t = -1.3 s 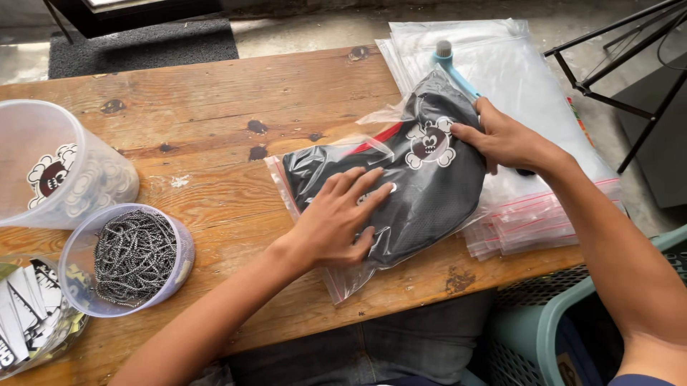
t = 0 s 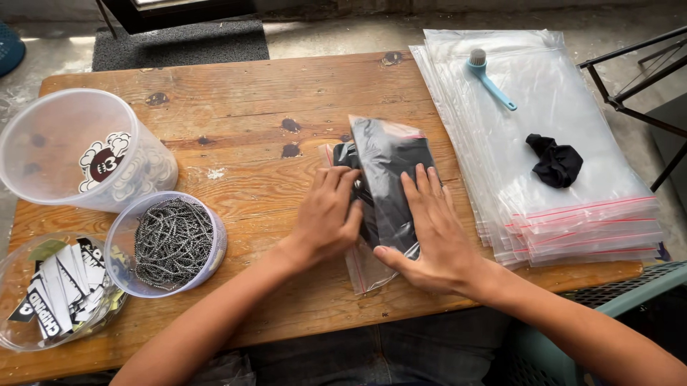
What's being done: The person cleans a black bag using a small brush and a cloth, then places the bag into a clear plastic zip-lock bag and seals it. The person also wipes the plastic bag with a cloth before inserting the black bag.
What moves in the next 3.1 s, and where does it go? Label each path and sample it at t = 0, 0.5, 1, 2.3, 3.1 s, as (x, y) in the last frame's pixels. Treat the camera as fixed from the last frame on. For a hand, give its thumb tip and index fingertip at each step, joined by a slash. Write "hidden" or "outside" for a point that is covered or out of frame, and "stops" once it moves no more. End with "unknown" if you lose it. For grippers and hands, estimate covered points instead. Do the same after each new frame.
left hand: (359, 204)/(360, 171) (395, 177)/(409, 134) (389, 187)/(403, 146) (377, 183)/(410, 146) (365, 206)/(360, 198)
right hand: (375, 254)/(403, 176) (361, 269)/(379, 202) (368, 249)/(400, 173) (370, 250)/(393, 183) (371, 252)/(390, 186)

